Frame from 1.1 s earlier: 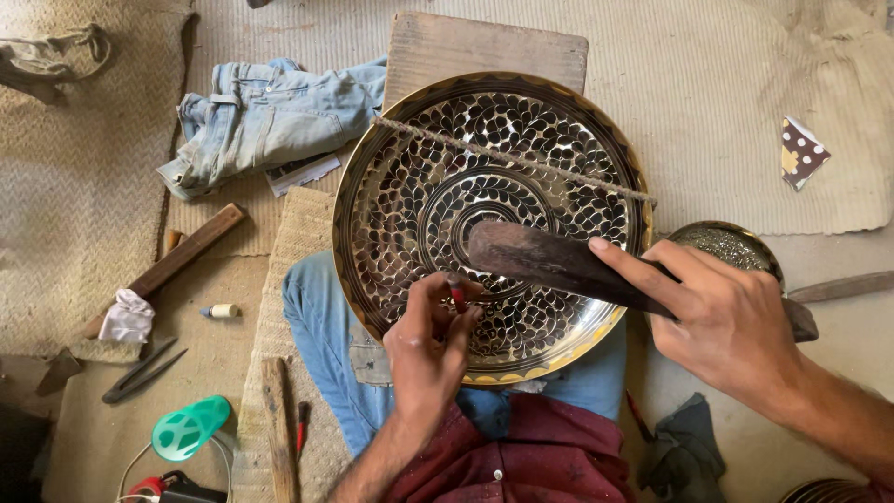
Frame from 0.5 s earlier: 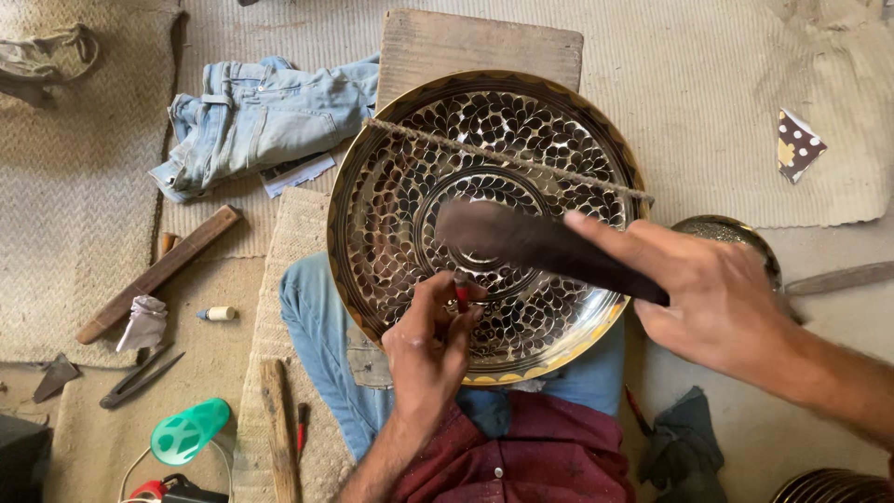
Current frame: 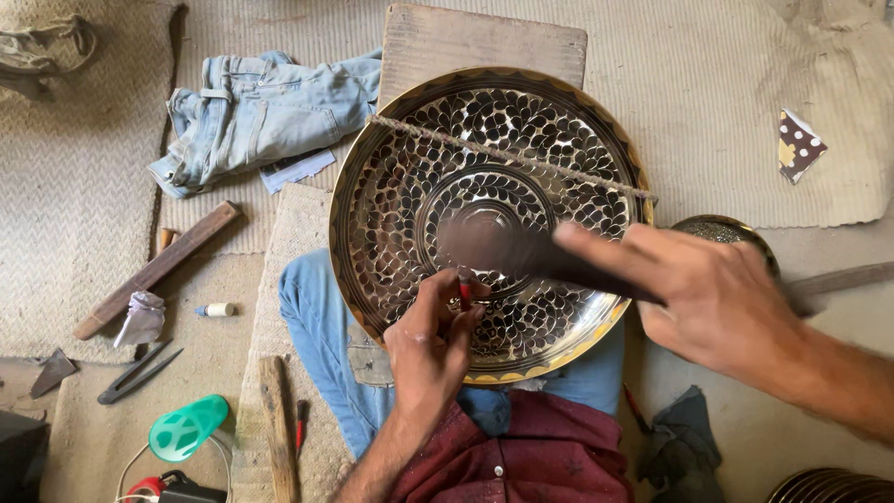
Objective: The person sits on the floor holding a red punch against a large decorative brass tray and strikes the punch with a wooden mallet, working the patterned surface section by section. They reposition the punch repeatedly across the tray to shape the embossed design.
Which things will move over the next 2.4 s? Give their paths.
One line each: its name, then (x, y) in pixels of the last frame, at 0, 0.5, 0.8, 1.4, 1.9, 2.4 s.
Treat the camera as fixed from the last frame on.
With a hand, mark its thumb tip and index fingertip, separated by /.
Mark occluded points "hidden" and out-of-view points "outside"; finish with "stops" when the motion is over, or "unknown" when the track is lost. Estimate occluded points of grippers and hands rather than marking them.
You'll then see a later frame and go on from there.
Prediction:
dark wooden mallet: (603, 268) (607, 265) (606, 265) (606, 272) (732, 318) (673, 319)
left hand: (472, 306)/(461, 274) (469, 302)/(468, 273) (472, 307)/(469, 278) (469, 299)/(464, 276) outside (504, 327)/(502, 318)
right hand: (646, 278)/(566, 226) (641, 276)/(581, 211) (653, 278)/(579, 230) (649, 287)/(559, 221) (629, 334)/(717, 286) (603, 334)/(629, 310)

